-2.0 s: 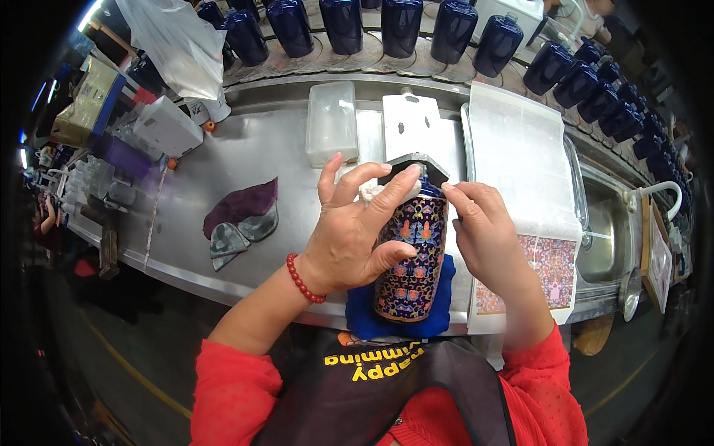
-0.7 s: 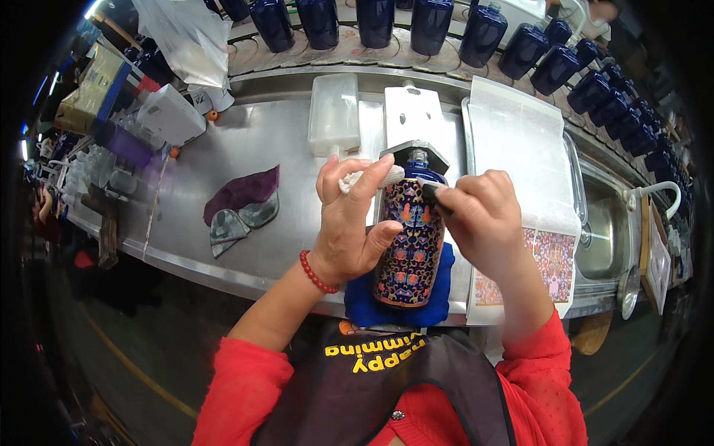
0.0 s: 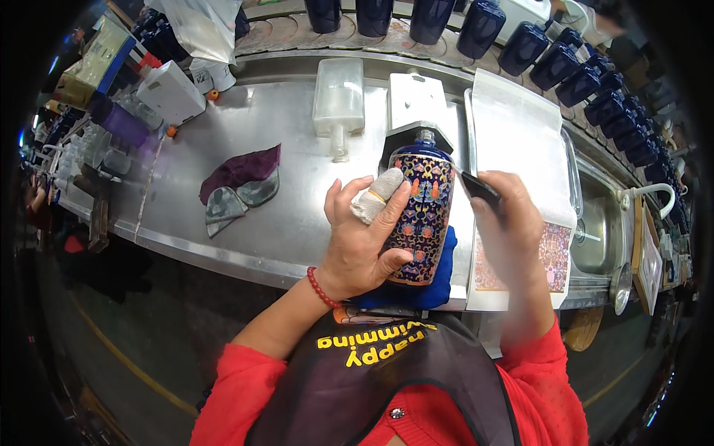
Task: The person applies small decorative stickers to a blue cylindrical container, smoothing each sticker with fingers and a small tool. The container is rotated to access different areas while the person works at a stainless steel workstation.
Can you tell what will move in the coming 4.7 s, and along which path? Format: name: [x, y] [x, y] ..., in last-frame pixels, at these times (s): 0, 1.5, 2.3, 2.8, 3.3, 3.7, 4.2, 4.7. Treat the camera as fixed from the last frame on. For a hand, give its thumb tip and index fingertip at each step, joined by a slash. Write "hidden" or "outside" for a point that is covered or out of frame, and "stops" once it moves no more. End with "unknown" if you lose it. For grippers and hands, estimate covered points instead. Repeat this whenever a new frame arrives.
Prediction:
small black squeegee: [477, 187] [451, 222] [448, 233] hidden hidden hidden [463, 248] [460, 199]
left hand: [417, 259]/[405, 188] [429, 287]/[413, 199] [419, 298]/[404, 208] [403, 314]/[395, 245] [401, 313]/[401, 260] [405, 315]/[403, 261] [408, 318]/[410, 272] [408, 313]/[409, 275]
right hand: [474, 202]/[475, 173] [440, 253]/[424, 218] [441, 261]/[419, 232] [443, 283]/[414, 262] [440, 289]/[412, 269] [439, 287]/[413, 268] [461, 259]/[460, 237] [456, 208]/[458, 198]

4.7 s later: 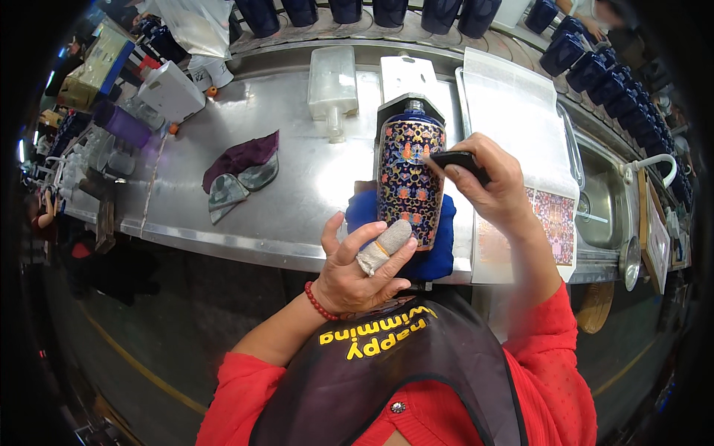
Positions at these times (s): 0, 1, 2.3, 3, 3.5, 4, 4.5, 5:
small black squeegee: [454, 165] [455, 217] hidden [429, 266] [437, 229] [430, 251] [441, 244] [443, 240]
left hand: [410, 285]/[409, 245] [402, 275]/[394, 222] [399, 276]/[399, 243] [402, 278]/[395, 239] [399, 280]/[403, 247] [399, 250]/[384, 200] [408, 246]/[389, 182] [411, 247]/[385, 173]
right hand: [450, 174]/[452, 164] [458, 222]/[453, 212] unknown

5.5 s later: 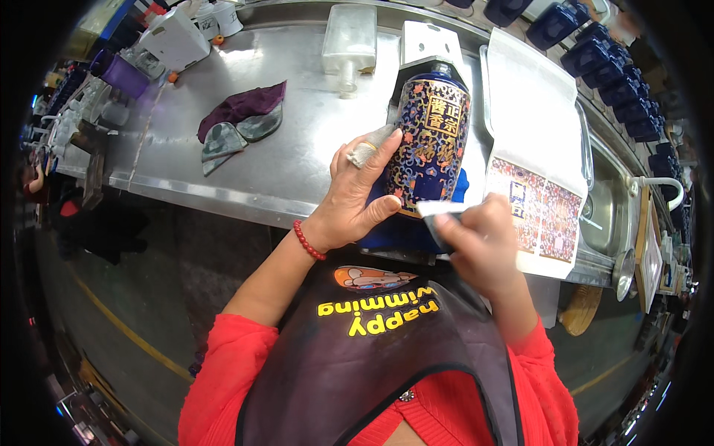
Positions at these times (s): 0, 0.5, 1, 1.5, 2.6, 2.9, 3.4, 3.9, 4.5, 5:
small black squeegee: [442, 222] [438, 227] [487, 128] [464, 141] [442, 234] [457, 220] [425, 247] [458, 227] hidden hidden
left hand: [403, 210]/[398, 136] [404, 215]/[387, 132] [425, 241]/[444, 183] [403, 218]/[383, 126] [414, 216]/[383, 129] [410, 215]/[385, 139] [413, 221]/[386, 136] [417, 221]/[387, 135] [425, 148]/[393, 98] [431, 142]/[394, 92]
right hand: [450, 245]/[438, 228] [451, 242]/[443, 219] [479, 125]/[483, 112] [451, 158]/[442, 128] [439, 237]/[447, 228] [455, 231]/[461, 212] [441, 260]/[431, 244] [446, 237]/[451, 215] [481, 190]/[473, 158] [466, 189]/[450, 141]

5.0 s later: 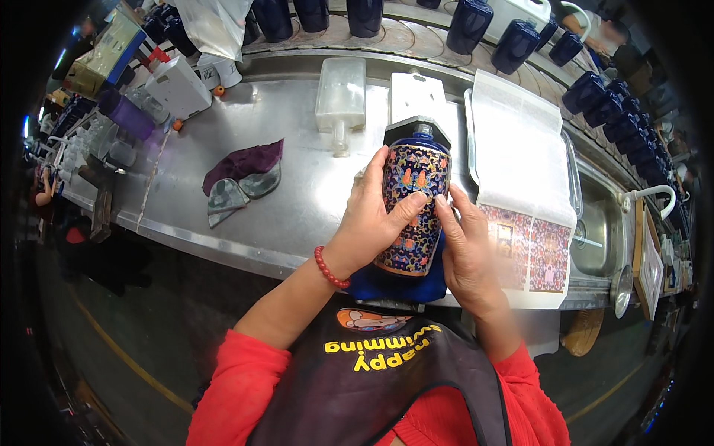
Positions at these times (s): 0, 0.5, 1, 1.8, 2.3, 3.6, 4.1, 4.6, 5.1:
small black squeegee: hidden hidden hidden [459, 175] [460, 172] [450, 253] [446, 261] [444, 263] [457, 275]
left hand: [416, 199]/[383, 150] [410, 197]/[384, 150] [430, 217]/[411, 145] [426, 215]/[408, 146] [422, 219]/[403, 146] [407, 301]/[397, 233] [404, 301]/[399, 244] [405, 303]/[398, 243] [392, 292]/[405, 270]
right hand: [452, 238]/[433, 198] [454, 232]/[438, 186] [455, 210]/[433, 160] [458, 204]/[432, 154] [462, 201]/[433, 153] [447, 271]/[422, 232] [439, 287]/[408, 264] [437, 290]/[407, 268] [450, 278]/[452, 263]

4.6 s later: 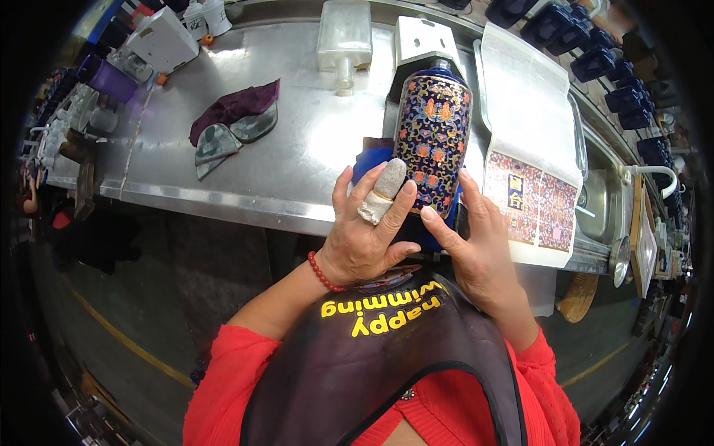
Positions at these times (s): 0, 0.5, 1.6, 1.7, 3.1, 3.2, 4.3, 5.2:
small black squeegee: [461, 209] [475, 222] [449, 143] [439, 162] [490, 179] [491, 179] [490, 179] [449, 177]
left hand: [420, 251]/[413, 184] [405, 240]/[420, 215] [396, 235]/[388, 192] [396, 237]/[389, 195] [421, 195]/[432, 158] [421, 198]/[431, 158] [433, 225]/[425, 154] [410, 246]/[417, 204]
right hand: [452, 238]/[423, 212] [466, 226]/[471, 208] [449, 175]/[450, 152] [442, 190]/[438, 174] [480, 175]/[489, 165] [481, 176]/[490, 165] [480, 177]/[487, 164] [450, 177]/[453, 160]

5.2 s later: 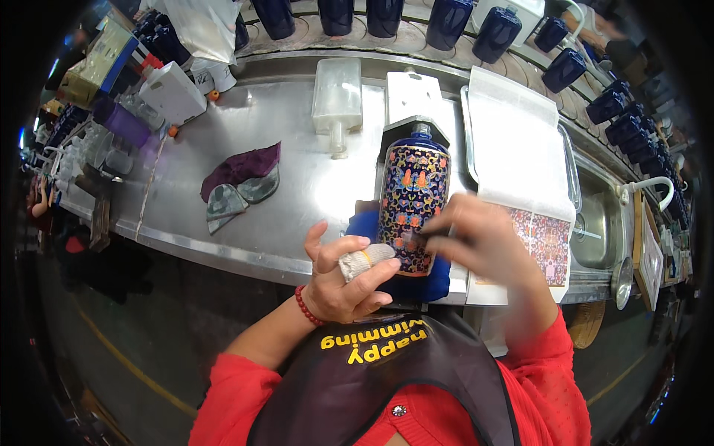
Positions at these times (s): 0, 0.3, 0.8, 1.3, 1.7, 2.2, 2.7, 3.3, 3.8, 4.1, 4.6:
small black squeegee: [430, 237] [474, 203] [453, 162] [451, 161] [454, 163] [456, 166] [457, 167] [456, 164] [468, 167] [430, 167] [397, 266]
left hand: [395, 301]/[401, 263] [441, 272]/[446, 212] [422, 211]/[409, 153] unknown
right hand: [430, 238]/[432, 222] [468, 200]/[472, 194] [460, 195]/[435, 157] [451, 190]/[427, 153] [461, 186]/[434, 148] [459, 195]/[433, 156] [457, 194]/[431, 152] [457, 192]/[430, 152] [463, 187]/[464, 166] [419, 171]/[420, 153] [413, 258]/[400, 244]

